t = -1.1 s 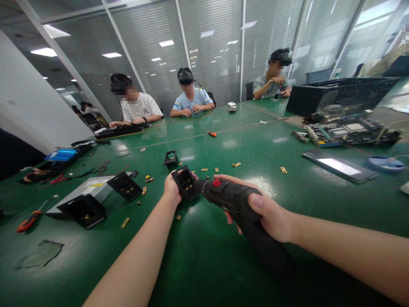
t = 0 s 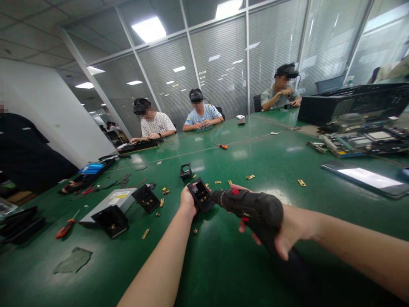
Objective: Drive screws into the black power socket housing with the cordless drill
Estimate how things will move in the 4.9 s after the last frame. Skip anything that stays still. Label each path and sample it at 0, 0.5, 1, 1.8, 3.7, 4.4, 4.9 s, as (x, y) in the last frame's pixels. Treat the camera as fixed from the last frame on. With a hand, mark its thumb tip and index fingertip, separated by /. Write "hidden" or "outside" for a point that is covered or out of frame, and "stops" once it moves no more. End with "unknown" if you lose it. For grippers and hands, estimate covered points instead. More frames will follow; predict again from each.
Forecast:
right hand: (284, 264)/(234, 189) (250, 251)/(227, 207) (249, 246)/(229, 206) (247, 245)/(248, 236) (247, 251)/(248, 235) (246, 244)/(233, 200) (248, 250)/(236, 187)

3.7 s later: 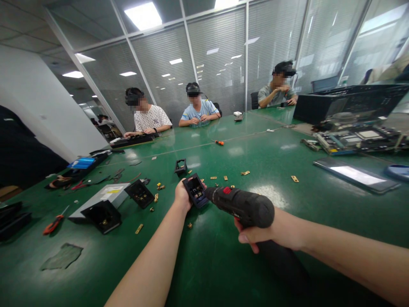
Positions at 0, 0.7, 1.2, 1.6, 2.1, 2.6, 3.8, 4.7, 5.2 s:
right hand: (239, 245)/(241, 229) (239, 238)/(227, 195) (241, 244)/(231, 182) (242, 236)/(228, 189) (238, 228)/(238, 176) (240, 233)/(226, 185) (241, 232)/(225, 185) (242, 230)/(225, 186) (241, 228)/(225, 185)

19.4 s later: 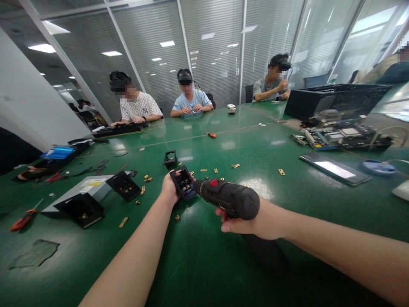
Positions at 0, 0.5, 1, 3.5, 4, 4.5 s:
right hand: (223, 232)/(209, 193) (223, 233)/(208, 192) (223, 233)/(210, 196) (231, 226)/(218, 211) (229, 224)/(211, 199) (228, 225)/(214, 204)

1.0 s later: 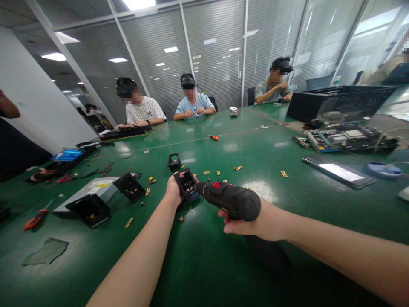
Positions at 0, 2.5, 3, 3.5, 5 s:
right hand: (225, 232)/(212, 197) (233, 227)/(220, 212) (231, 224)/(214, 200) (230, 226)/(217, 205) (228, 238)/(214, 185)

